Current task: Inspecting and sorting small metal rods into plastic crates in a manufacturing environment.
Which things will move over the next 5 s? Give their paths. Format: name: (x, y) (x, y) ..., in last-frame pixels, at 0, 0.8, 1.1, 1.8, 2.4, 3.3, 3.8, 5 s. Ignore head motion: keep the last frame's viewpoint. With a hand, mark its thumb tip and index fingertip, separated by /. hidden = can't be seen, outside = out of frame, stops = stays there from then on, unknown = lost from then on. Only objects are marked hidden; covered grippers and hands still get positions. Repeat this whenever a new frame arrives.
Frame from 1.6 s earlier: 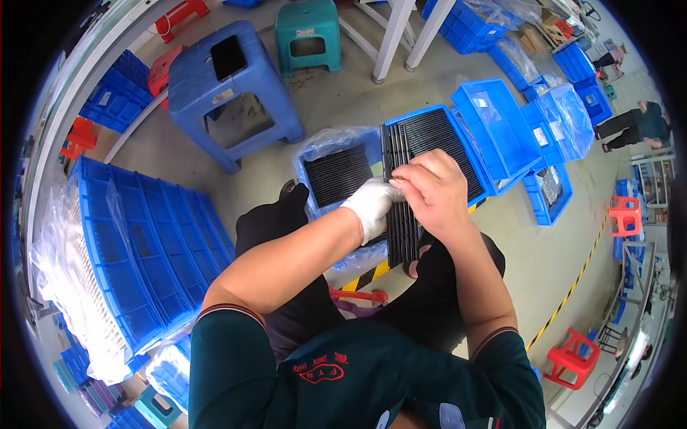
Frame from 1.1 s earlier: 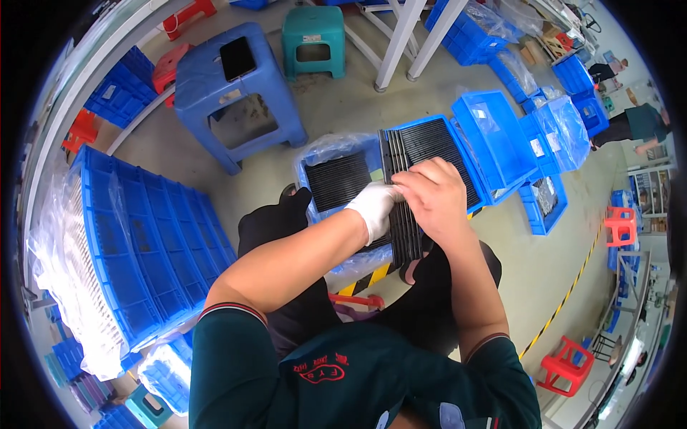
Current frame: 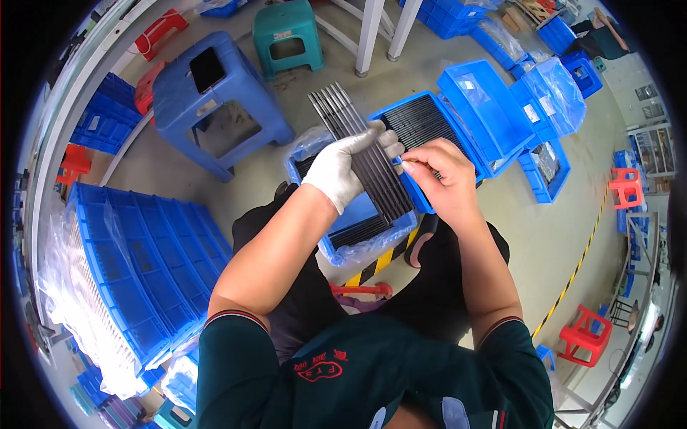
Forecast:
small metal pin gauge: (399, 162) (385, 164) (388, 162) hidden hidden hidden hidden hidden
right hand: (409, 162)/(409, 156) (395, 167)/(394, 159) (397, 165)/(396, 156) (389, 169)/(390, 162) (386, 170)/(385, 162) (384, 172)/(382, 164) stops

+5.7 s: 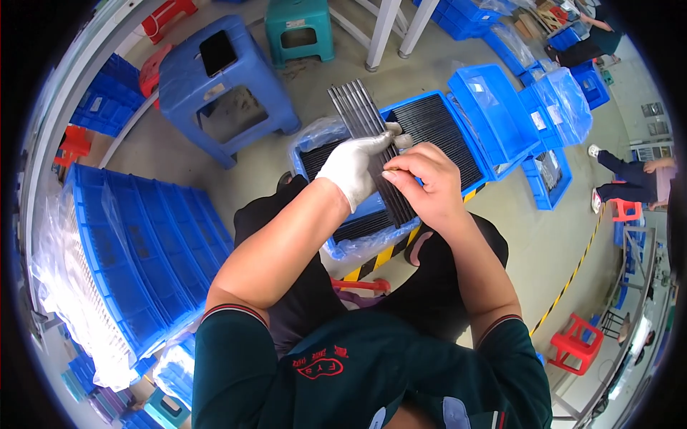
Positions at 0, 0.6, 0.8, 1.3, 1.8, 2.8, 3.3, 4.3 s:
bundle of black metal rods: (374, 152) (361, 139) (372, 152) (396, 158) (401, 161) (411, 146) (408, 161) (442, 156)
small metal pin gauge: hidden hidden hidden hidden hidden (585, 199) (586, 226) hidden
left hand: (385, 130)/(397, 127) (375, 137)/(390, 135) (379, 130)/(398, 138) (406, 136)/(421, 143) (414, 134)/(428, 142) (421, 144)/(424, 147) (413, 169)/(412, 169) (445, 159)/(445, 146)
right hand: (392, 175)/(393, 167) (381, 183)/(383, 179) (379, 181)/(386, 177) (395, 185)/(406, 181) (463, 161)/(466, 162) (589, 211)/(587, 202) (589, 233)/(587, 222) (546, 233)/(549, 217)

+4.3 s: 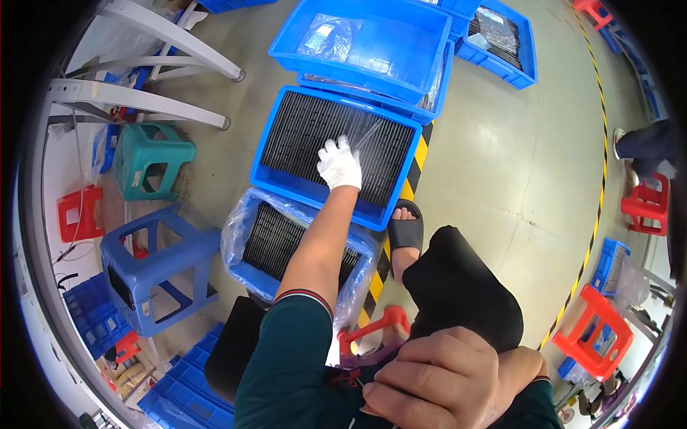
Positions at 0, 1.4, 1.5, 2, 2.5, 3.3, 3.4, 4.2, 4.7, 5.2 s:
bundle of black metal rods: hidden hidden hidden hidden (288, 245) (291, 247) (298, 252) (301, 270) (268, 292) (276, 277)
small metal pin gauge: hidden (344, 390) (344, 392) (343, 379) (305, 362) (299, 361) (297, 360) (295, 378) (282, 347) hidden
left hand: (355, 152)/(342, 139) (353, 154)/(354, 146) (355, 154)/(356, 147) (328, 257)/(318, 250) (290, 258)/(281, 248) (297, 258)/(286, 251) (302, 259)/(291, 254) (306, 276)/(310, 255) (265, 301)/(265, 268) (284, 275)/(285, 266)
right hand: (401, 419)/(395, 405) (376, 428)/(367, 413) (373, 423)/(362, 406) (354, 391)/(350, 382) (316, 374)/(304, 360) (311, 370)/(297, 359) (306, 368)/(296, 358) (313, 373)/(297, 370) (292, 348)/(291, 350) (295, 343)/(297, 345)

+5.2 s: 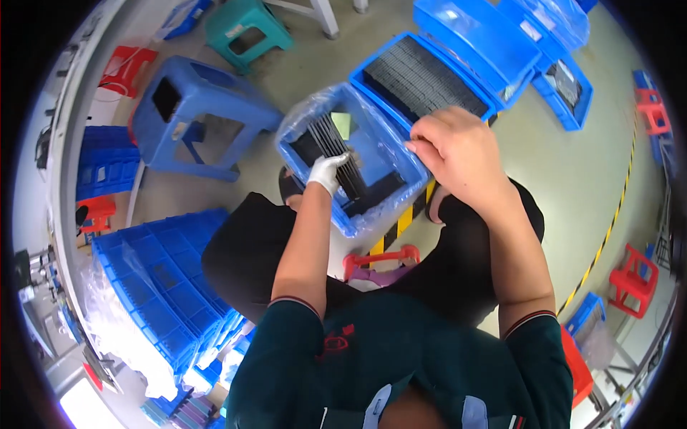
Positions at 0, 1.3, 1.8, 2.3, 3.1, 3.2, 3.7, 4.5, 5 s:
bundle of black metal rods: (337, 157) (371, 146) (344, 78) (324, 92) (361, 173) (361, 175) (365, 180) (363, 176) (360, 175)
left hand: (349, 155)/(352, 149) (371, 140)/(383, 128) (342, 61)/(354, 46) (333, 82)/(354, 62) (368, 181)/(401, 168) (369, 183)/(403, 170) (370, 189)/(405, 174) (369, 185)/(401, 171) (365, 182)/(399, 168)
right hand: (417, 146)/(426, 141) (412, 117)/(420, 113) (453, 57)/(440, 53) (442, 46)/(431, 42) (339, 123)/(338, 106) (339, 126)/(338, 108) (347, 126)/(343, 106) (351, 120)/(348, 99) (354, 115)/(347, 95)

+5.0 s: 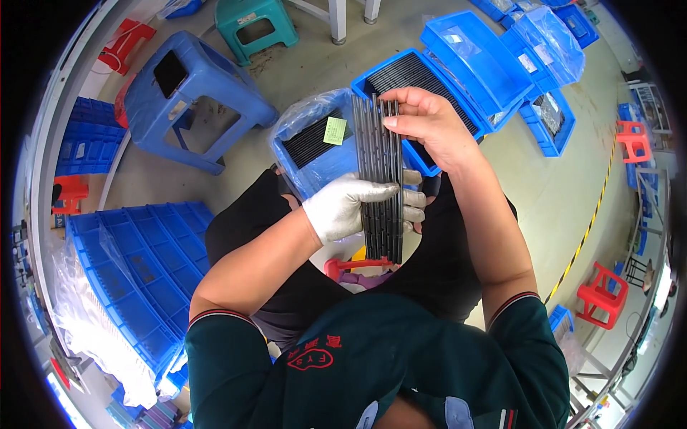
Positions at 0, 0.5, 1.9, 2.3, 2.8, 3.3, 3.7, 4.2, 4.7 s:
bundle of black metal rods: (380, 178) (381, 180) (381, 179) (389, 189) (388, 189) (387, 187) (380, 181) (303, 105) (330, 106)
left hand: (394, 184)/(417, 176) (395, 187)/(416, 177) (395, 190)/(416, 175) (404, 203)/(423, 191) (403, 202)/(421, 191) (402, 202)/(421, 189) (395, 189)/(416, 178) (299, 85)/(316, 71) (335, 92)/(344, 72)
right hand: (387, 121)/(379, 101) (381, 126)/(379, 104) (392, 98)/(386, 88) (374, 121)/(370, 105) (378, 120)/(371, 105) (379, 122)/(372, 105) (391, 98)/(384, 89) (429, 77)/(397, 81) (433, 82)/(395, 83)

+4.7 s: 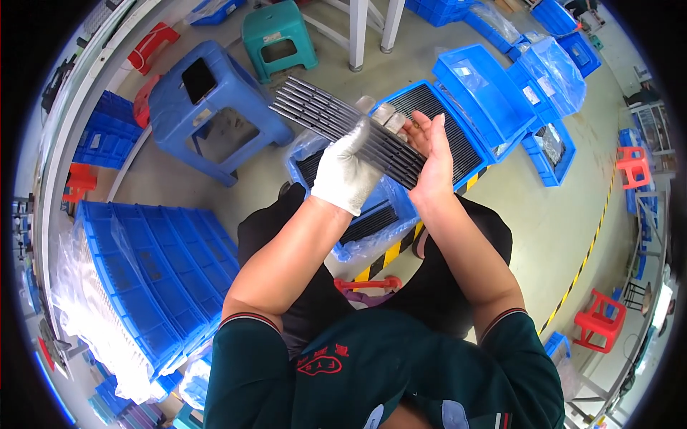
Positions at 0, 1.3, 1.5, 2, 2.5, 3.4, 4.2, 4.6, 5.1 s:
bundle of black metal rods: (352, 131) (372, 165) (374, 166) (374, 168) (374, 168) (371, 166) (376, 167) stops
small metal pin gauge: hidden (399, 139) (393, 138) (383, 149) (389, 147) (382, 154) hidden hidden hidden
left hand: (360, 119)/(367, 101) (396, 175)/(407, 158) (396, 177)/(407, 161) (393, 178)/(398, 161) (395, 178)/(402, 161) (390, 173)/(396, 161) (392, 177)/(396, 165) (393, 178)/(398, 168) (392, 183)/(396, 169)
right hand: (445, 115)/(410, 114) (407, 139)/(403, 128) (402, 143)/(402, 132) (390, 154)/(392, 144) (394, 147)/(395, 139) (389, 155)/(394, 147) (382, 158)/(385, 148) (382, 152)/(386, 144) (378, 159)/(383, 150)

